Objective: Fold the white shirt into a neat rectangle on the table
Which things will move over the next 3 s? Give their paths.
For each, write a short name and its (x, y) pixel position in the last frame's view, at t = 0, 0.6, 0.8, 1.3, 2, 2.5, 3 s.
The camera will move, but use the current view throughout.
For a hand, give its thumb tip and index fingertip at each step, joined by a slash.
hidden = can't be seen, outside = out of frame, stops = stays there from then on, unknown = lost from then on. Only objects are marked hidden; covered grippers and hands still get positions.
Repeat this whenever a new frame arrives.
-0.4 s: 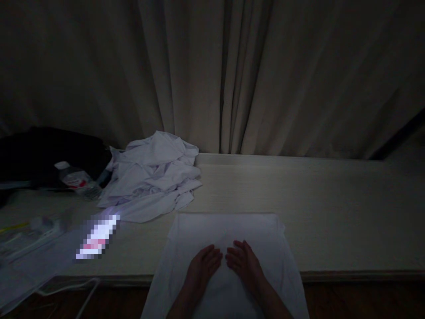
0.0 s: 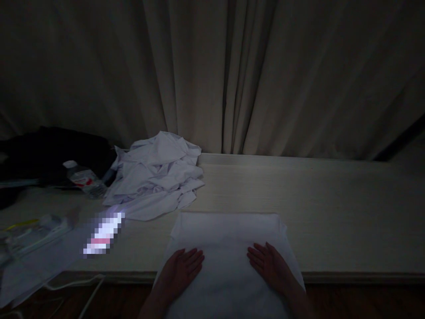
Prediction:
smooth white shirt: (228, 265) (229, 269) (227, 268) (228, 268) (229, 271) (230, 278) (229, 279)
left hand: (189, 251)/(196, 250) (185, 253)/(188, 255) (221, 266)/(224, 248) (218, 274)/(222, 252) (206, 271)/(207, 255) (152, 302)/(153, 299) outside
right hand: (265, 244)/(254, 246) (271, 254)/(268, 260) (236, 264)/(236, 245) (238, 275)/(239, 246) (259, 272)/(255, 253) (313, 301)/(311, 301) outside

